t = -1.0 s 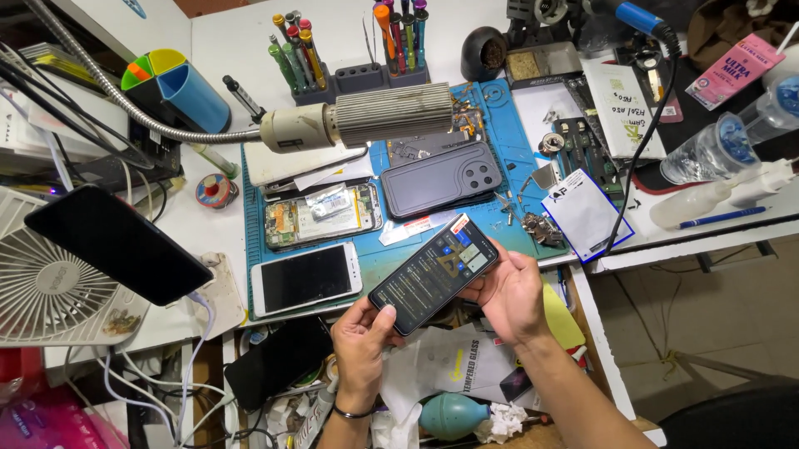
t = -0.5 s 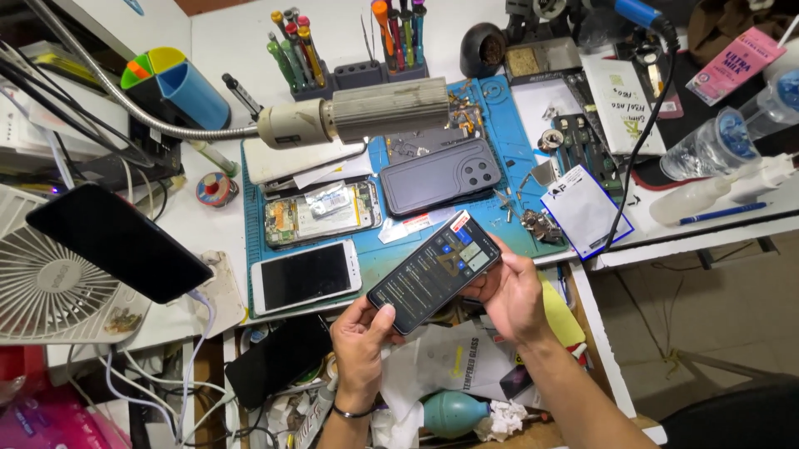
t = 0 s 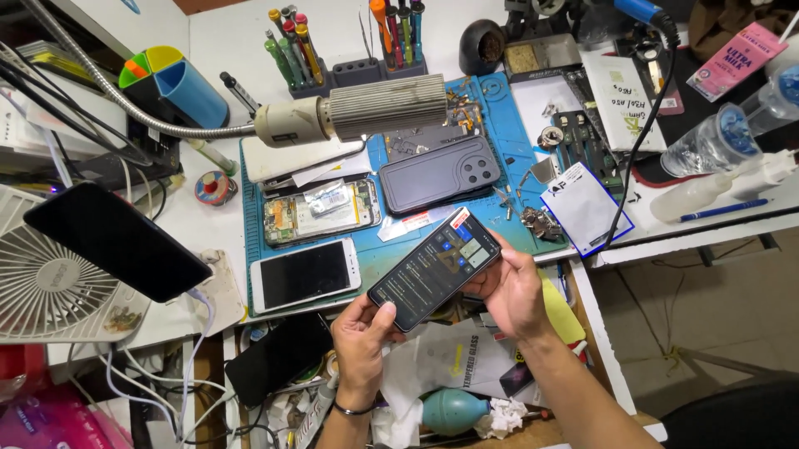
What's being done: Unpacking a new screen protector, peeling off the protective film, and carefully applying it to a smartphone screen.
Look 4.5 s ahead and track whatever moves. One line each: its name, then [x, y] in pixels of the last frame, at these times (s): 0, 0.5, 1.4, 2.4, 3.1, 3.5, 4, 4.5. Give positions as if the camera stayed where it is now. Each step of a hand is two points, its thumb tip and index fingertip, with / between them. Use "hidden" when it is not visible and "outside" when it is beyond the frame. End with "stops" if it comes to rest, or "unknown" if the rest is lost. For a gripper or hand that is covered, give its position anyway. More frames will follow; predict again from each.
clear protective film with red tab: [434, 266] [433, 268] [441, 272] [450, 269] [352, 302] [301, 293] [308, 282] [304, 300]
left hand: [392, 306]/[393, 296] [389, 306]/[392, 298] [394, 289]/[391, 279] [422, 289]/[418, 242] [358, 319]/[370, 293] [280, 336]/[290, 307] [292, 319]/[303, 294] [403, 378]/[379, 331]
right hand: [506, 250]/[472, 227] [505, 250]/[471, 229] [506, 294]/[516, 232] [507, 288]/[532, 230] [523, 288]/[540, 225] [475, 350]/[469, 319] [496, 382]/[475, 333] [497, 385]/[487, 371]

